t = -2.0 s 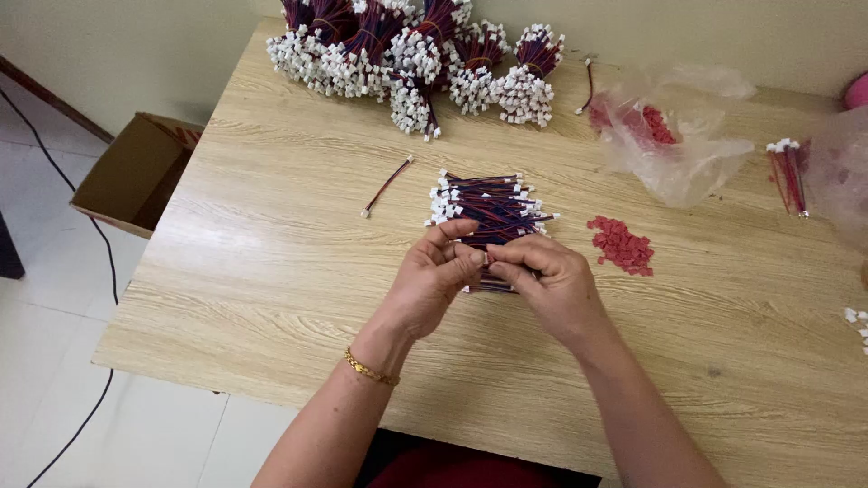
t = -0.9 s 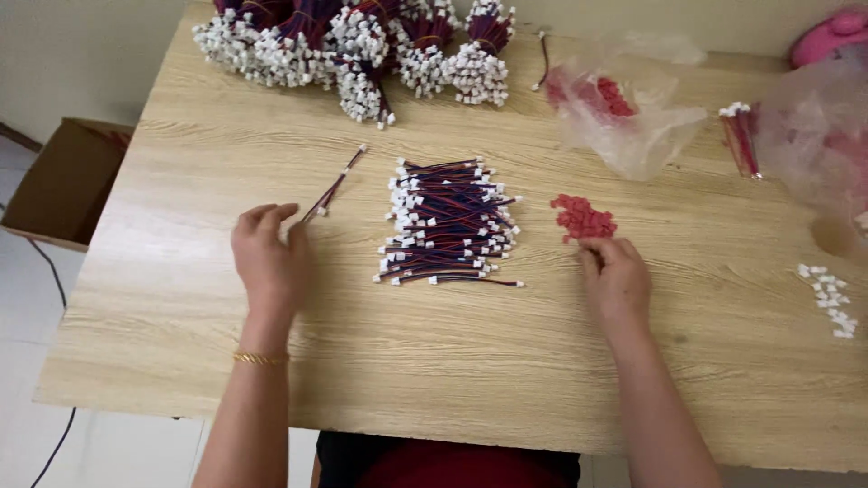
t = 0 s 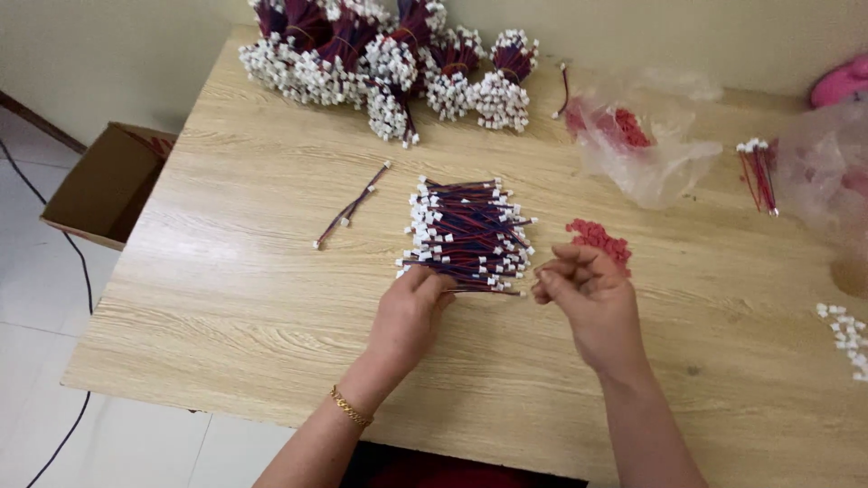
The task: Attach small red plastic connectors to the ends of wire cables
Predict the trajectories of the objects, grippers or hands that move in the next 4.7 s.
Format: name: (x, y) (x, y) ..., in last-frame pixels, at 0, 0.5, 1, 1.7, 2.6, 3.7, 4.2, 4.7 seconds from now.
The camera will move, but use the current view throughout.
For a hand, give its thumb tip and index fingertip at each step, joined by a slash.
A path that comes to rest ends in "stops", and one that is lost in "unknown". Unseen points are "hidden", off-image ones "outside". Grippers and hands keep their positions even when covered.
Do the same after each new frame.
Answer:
red and blue cable with white plugs: (477, 290) (468, 261) (470, 272) (470, 287) (341, 213) (351, 206) stops
red and blue cable with white plugs: hidden hidden hidden hidden hidden (436, 265) (462, 278) (472, 287)
small red plastic connector: (538, 275) (481, 280) (464, 274) (459, 288) hidden hidden hidden hidden
small red plastic connector: hidden hidden hidden hidden hidden (514, 265) (477, 282) (470, 283)
left hand: (452, 293)/(454, 288) (456, 268)/(460, 251) (452, 275)/(451, 247) (454, 286)/(452, 254) (326, 217)/(328, 207) (395, 263)/(394, 253) (454, 276)/(454, 264) (456, 277)/(459, 265)
right hand: (544, 277)/(553, 255) (489, 282)/(487, 269) (463, 283)/(468, 267) (463, 293)/(454, 280) (567, 230)/(570, 220) (521, 266)/(521, 252) (478, 294)/(484, 270) (469, 284)/(468, 271)

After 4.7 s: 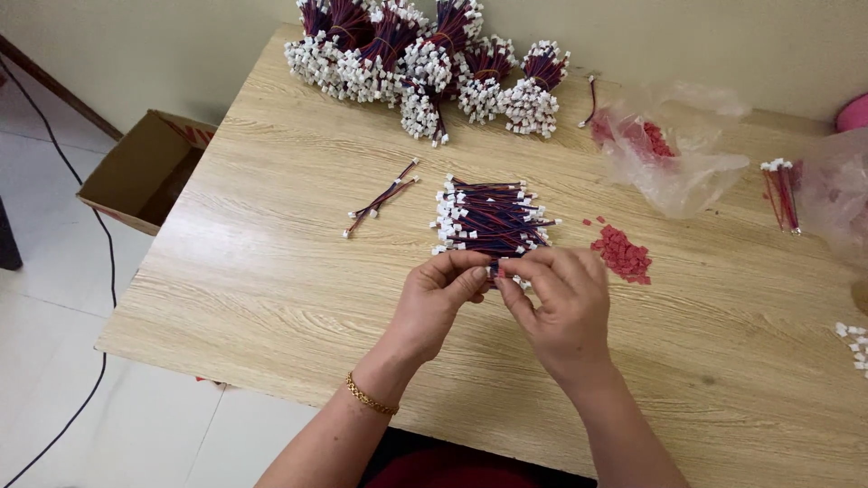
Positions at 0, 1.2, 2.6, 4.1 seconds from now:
red and blue cable with white plugs: (505, 275) (494, 246) (382, 197) hidden
red and blue cable with white plugs: hidden hidden (466, 275) (488, 299)
small red plastic connector: hidden hidden (513, 281) (480, 301)
left hand: (484, 270)/(487, 259) (464, 249)/(466, 230) (434, 274)/(431, 263) (477, 307)/(474, 276)
right hand: (501, 273)/(501, 259) (522, 253)/(515, 241) (512, 289)/(517, 271) (479, 311)/(479, 299)

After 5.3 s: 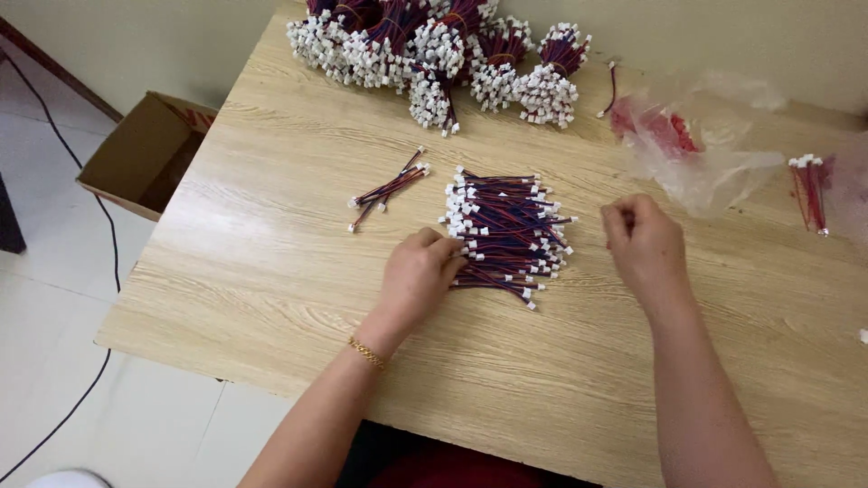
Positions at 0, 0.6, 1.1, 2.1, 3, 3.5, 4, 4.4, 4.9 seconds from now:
red and blue cable with white plugs: (494, 258) (508, 268) (514, 291) (515, 296) (513, 299) (384, 192) hidden hidden hidden
small red plastic connector: hidden (525, 274) (500, 290) (499, 291) hidden hidden hidden hidden hidden
left hand: (462, 259)/(461, 247) (475, 271)/(472, 255) (492, 286)/(490, 273) (488, 285)/(485, 261) (496, 300)/(497, 276) (361, 211)/(356, 197) (439, 289)/(433, 268) (443, 282)/(440, 262) (464, 276)/(460, 268)
right hand: (611, 211)/(613, 213) (519, 289)/(525, 266) (503, 295)/(497, 283) (500, 298)/(497, 290) (498, 303)/(495, 300) (616, 244)/(612, 237) (620, 250)/(622, 243) (623, 247)/(627, 243) (599, 257)/(602, 241)

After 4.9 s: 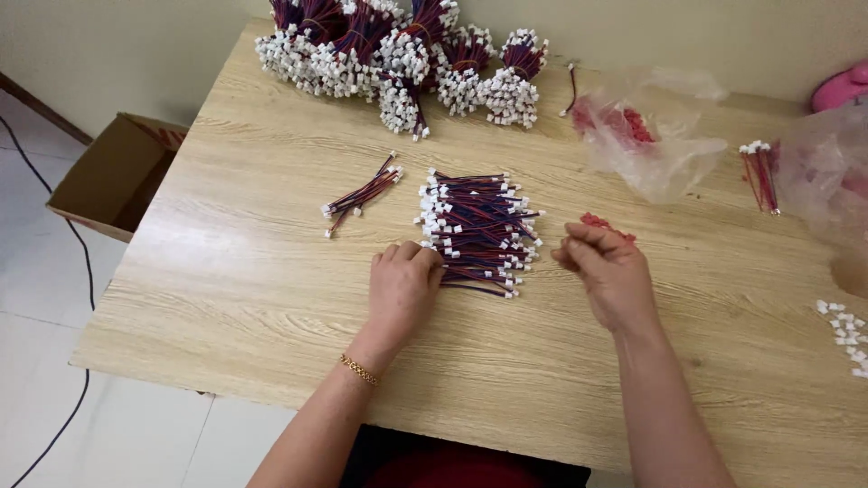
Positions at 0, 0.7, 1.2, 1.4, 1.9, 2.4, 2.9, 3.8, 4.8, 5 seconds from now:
red and blue cable with white plugs: (472, 271) (473, 273) (486, 287) (487, 286) (489, 288) (490, 283) (359, 194) hidden hidden hidden
red and blue cable with white plugs: hidden hidden hidden hidden hidden hidden hidden (466, 273) (487, 289) (481, 289)
small red plastic connector: hidden hidden hidden hidden hidden hidden hidden (503, 276) (466, 285) (461, 284)
left hand: (441, 271)/(438, 264) (456, 268)/(456, 258) (456, 280)/(451, 263) (457, 280)/(452, 261) (461, 283)/(455, 261) (465, 279)/(458, 253) (330, 210)/(326, 196) (431, 276)/(426, 264) (459, 283)/(455, 268) (451, 283)/(449, 268)
right hand: (568, 245)/(570, 229) (474, 280)/(471, 267) (464, 285)/(461, 273) (463, 289)/(463, 275) (469, 293)/(467, 283) (469, 288)/(467, 276) (572, 243)/(577, 236) (493, 284)/(501, 262) (463, 293)/(464, 278) (460, 294)/(456, 280)

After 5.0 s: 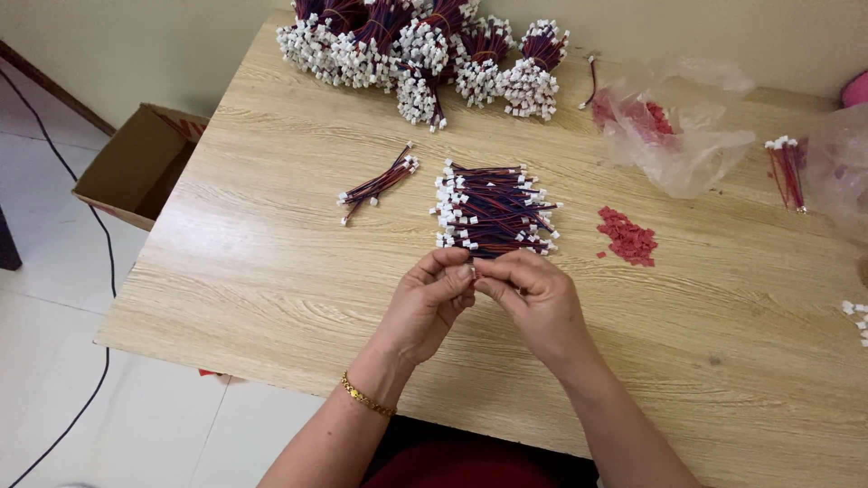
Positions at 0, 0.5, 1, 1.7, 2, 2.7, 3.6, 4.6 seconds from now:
red and blue cable with white plugs: (496, 277) (501, 293) (501, 306) (500, 312) (517, 308) (500, 321) stops
red and blue cable with white plugs: hidden hidden (480, 273) (480, 273) (480, 273) (484, 277) (504, 273) (505, 295)
small red plastic connector: (476, 271) (488, 290) hidden hidden hidden hidden hidden hidden
small red plastic connector: hidden hidden hidden hidden hidden hidden (528, 283) (487, 291)
left hand: (466, 271)/(464, 257) (482, 288)/(477, 259) (486, 310)/(485, 289) (484, 315)/(483, 298) (474, 303)/(473, 291) (435, 297)/(439, 280) (479, 277)/(481, 263) (484, 291)/(478, 260)
right hand: (475, 282)/(471, 267) (489, 294)/(479, 286) (483, 311)/(483, 306) (483, 317)/(481, 314) (565, 284)/(560, 266) (599, 257)/(606, 252) (534, 284)/(530, 268) (486, 297)/(483, 284)

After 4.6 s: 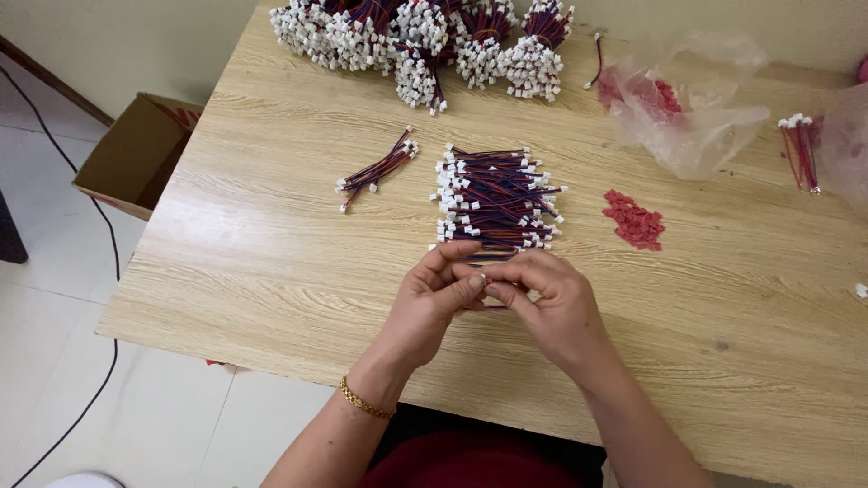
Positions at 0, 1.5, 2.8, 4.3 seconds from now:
red and blue cable with white plugs: (505, 282) (495, 302) stops
red and blue cable with white plugs: hidden (509, 240) (498, 259) (503, 264)
left hand: (483, 278)/(477, 247) (481, 227)/(480, 222) (460, 263)/(461, 251) (473, 259)/(467, 234)
right hand: (485, 284)/(482, 271) (649, 257)/(641, 246) (600, 240)/(604, 241) (480, 264)/(485, 249)

